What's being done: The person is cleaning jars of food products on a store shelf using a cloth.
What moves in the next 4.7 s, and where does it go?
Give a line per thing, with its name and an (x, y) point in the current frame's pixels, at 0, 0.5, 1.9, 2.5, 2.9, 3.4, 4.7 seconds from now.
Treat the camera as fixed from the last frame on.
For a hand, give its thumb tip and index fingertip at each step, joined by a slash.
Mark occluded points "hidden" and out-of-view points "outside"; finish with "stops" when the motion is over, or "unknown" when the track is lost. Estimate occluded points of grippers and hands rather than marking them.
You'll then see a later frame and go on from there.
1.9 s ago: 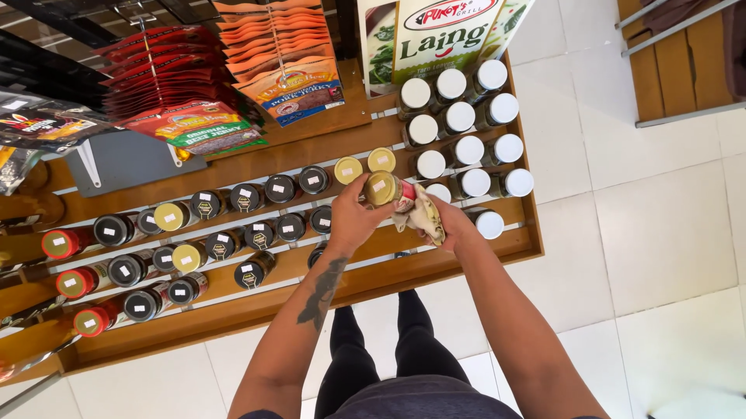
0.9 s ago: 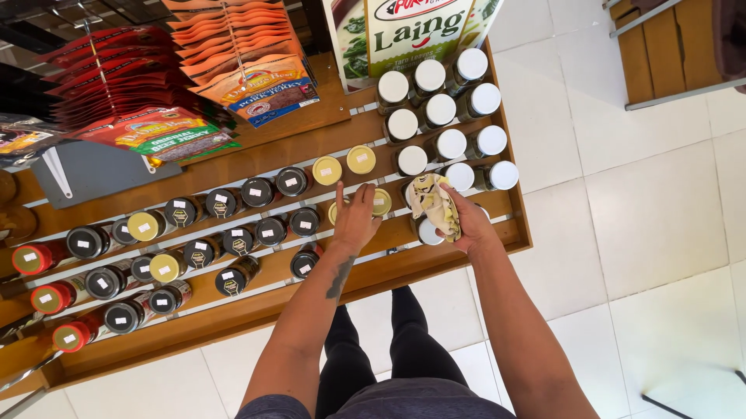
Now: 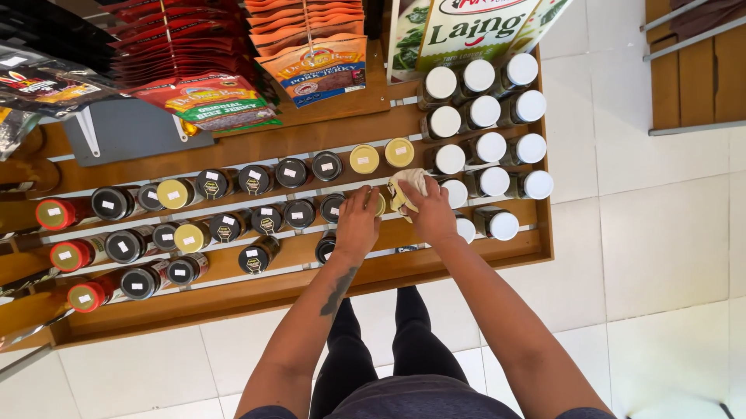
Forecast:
yellow patterned cloth: (406, 190) (413, 150) (492, 200) (450, 258) (440, 260) (505, 209) (471, 163)
left hand: (377, 220)/(375, 189) (376, 187)/(364, 163) (433, 246)/(420, 219) (426, 238)/(416, 219) (425, 235)/(425, 228) (456, 239)/(424, 217) (447, 187)/(439, 167)
right hand: (408, 212)/(400, 183) (422, 182)/(405, 154) (488, 212)/(499, 177) (450, 259)/(446, 227) (441, 253)/(442, 228) (504, 201)/(501, 181) (476, 172)/(468, 148)

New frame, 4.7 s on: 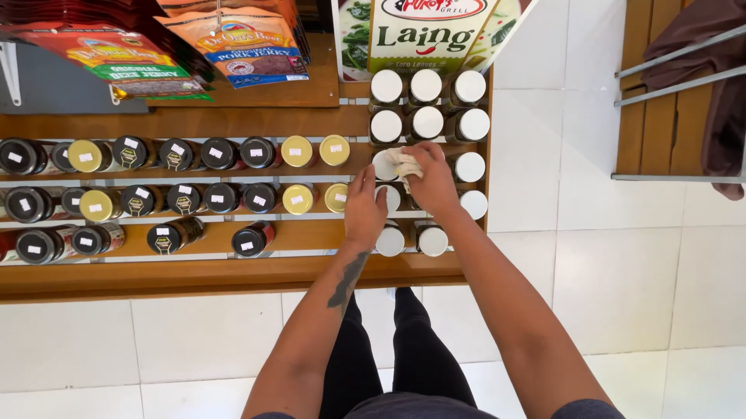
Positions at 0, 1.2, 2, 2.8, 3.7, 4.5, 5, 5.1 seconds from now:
yellow patterned cloth: (406, 166) (394, 122) (431, 115) (401, 116) (435, 132) (432, 134) (447, 109) (447, 94)
white-lidded glass jar: (386, 127) (386, 127) (389, 129) (356, 114) (377, 112) (387, 115) stops
left hand: (380, 188)/(373, 165) (371, 148)/(356, 97) (400, 141)/(380, 100) (360, 132)/(344, 102) (386, 128)/(367, 100) (401, 135)/(375, 110) (391, 95)/(378, 51) (393, 97)/(383, 47)
right hand: (409, 177)/(403, 150) (406, 147)/(397, 117) (447, 105)/(445, 86) (399, 102)/(396, 93) (450, 104)/(437, 106) (445, 108)/(435, 109) (450, 103)/(452, 83) (451, 95)/(448, 63)

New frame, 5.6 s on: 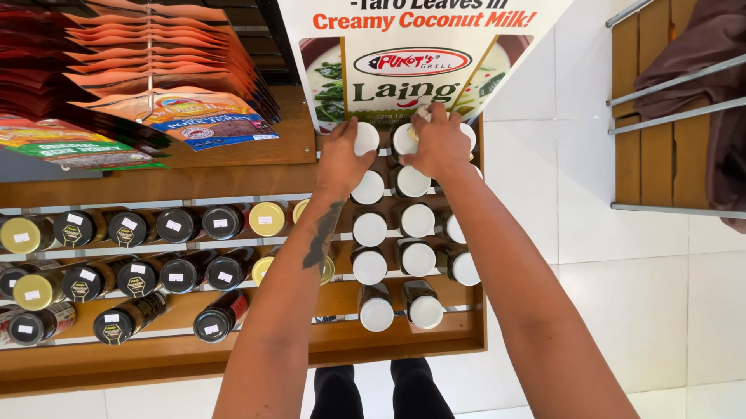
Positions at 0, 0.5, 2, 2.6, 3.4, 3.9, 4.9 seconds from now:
yellow patterned cloth: (424, 116) (414, 115) (484, 170) (488, 191) (485, 244) (494, 258) (489, 252)
left hand: (372, 154)/(352, 117) (370, 157)/(352, 114) (405, 179)/(403, 147) (424, 231)/(422, 203) (454, 241)/(455, 216) (406, 244)/(394, 218) (410, 269)/(405, 240)
right hand: (405, 166)/(414, 123) (412, 131)/(409, 98) (461, 194)/(476, 166) (480, 191)/(493, 165) (481, 239)/(478, 217) (494, 250)/(491, 235) (457, 285)/(473, 247)

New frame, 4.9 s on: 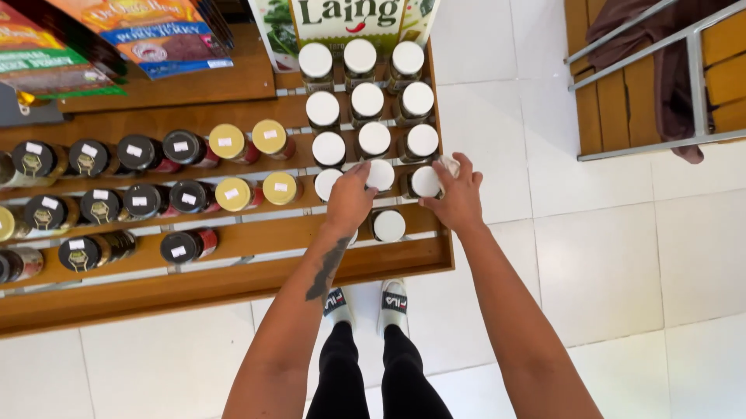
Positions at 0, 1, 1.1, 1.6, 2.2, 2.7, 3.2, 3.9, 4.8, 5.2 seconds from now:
yellow patterned cloth: (450, 169) (406, 213) (429, 203) (352, 214) (418, 205) (399, 215) (376, 177) (393, 169) (424, 177) (401, 188)
left hand: (376, 190)/(368, 162) (402, 239)/(387, 212) (405, 241)/(389, 211) (350, 244)/(330, 216) (355, 233)/(329, 206) (360, 237)/(332, 210) (379, 227)/(369, 206) (391, 232)/(384, 201) (388, 190)/(379, 167) (385, 200)/(378, 173)
right hand: (423, 205)/(435, 166) (419, 240)/(404, 217) (439, 221)/(435, 197) (375, 244)/(342, 229) (422, 207)/(419, 188) (408, 233)/(400, 212) (380, 199)/(369, 180) (401, 185)/(398, 160) (424, 186)/(427, 168) (405, 197)/(401, 173)

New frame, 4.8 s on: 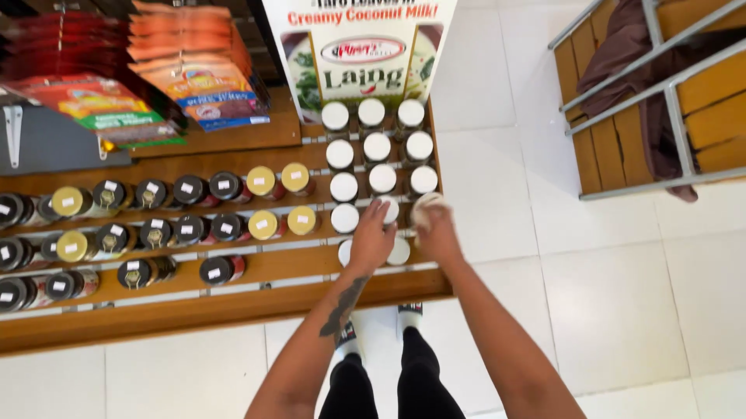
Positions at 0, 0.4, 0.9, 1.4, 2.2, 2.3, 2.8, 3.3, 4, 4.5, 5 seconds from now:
yellow patterned cloth: (427, 208) (406, 217) (412, 185) (395, 197) (397, 195) (396, 189) (383, 182) (397, 150) (388, 128) (378, 158) (474, 172)
left hand: (394, 218)/(387, 199) (392, 227)/(387, 204) (393, 223)/(377, 192) (387, 218)/(374, 178) (382, 187)/(384, 177) (382, 186)/(392, 176) (391, 221)/(386, 199) (386, 219)/(380, 191) (387, 197)/(375, 171) (383, 195)/(377, 169) (432, 205)/(425, 175)
right hand: (427, 216)/(429, 201) (408, 225)/(406, 205) (410, 188)/(415, 169) (389, 205)/(382, 186) (403, 196)/(399, 175) (397, 204)/(396, 170) (396, 203)/(378, 181) (398, 172)/(397, 146) (390, 148)/(390, 121) (390, 184)/(380, 160) (496, 161)/(490, 156)

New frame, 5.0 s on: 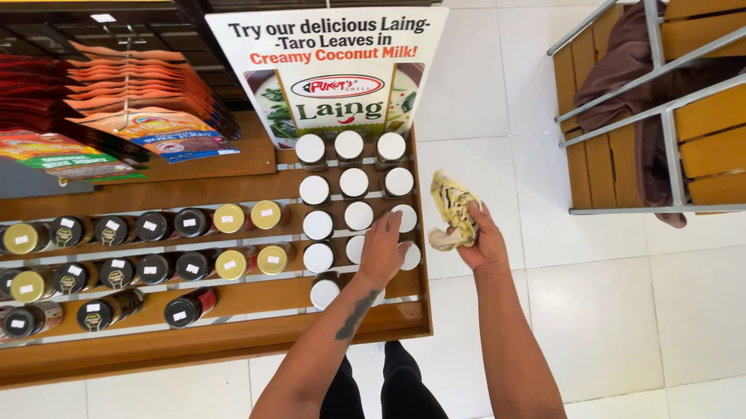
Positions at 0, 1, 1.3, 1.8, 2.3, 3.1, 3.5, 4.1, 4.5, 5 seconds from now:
yellow patterned cloth: (452, 212) (417, 254) (432, 267) (413, 288) (412, 258) (384, 247) (394, 241) (416, 239) (426, 256) (428, 292)
white-lidded glass jar: (408, 255) (408, 276) (409, 291) (382, 265) (351, 258) (370, 272) (378, 282) (362, 262) (371, 271) (400, 279)
left hand: (409, 245)/(401, 213) (424, 301)/(404, 262) (432, 321)/(397, 263) (412, 306)/(371, 240) (384, 284)/(347, 234) (392, 296)/(358, 244) (393, 311)/(366, 247) (388, 291)/(354, 231) (390, 299)/(362, 239) (402, 297)/(400, 249)
right hand: (474, 203)/(469, 194) (423, 235)/(425, 226) (443, 238)/(410, 239) (416, 234)/(388, 235) (412, 251)/(412, 236) (380, 266)/(385, 228) (388, 235)/(387, 222) (429, 223)/(410, 215) (428, 238)/(421, 226) (406, 315)/(400, 256)

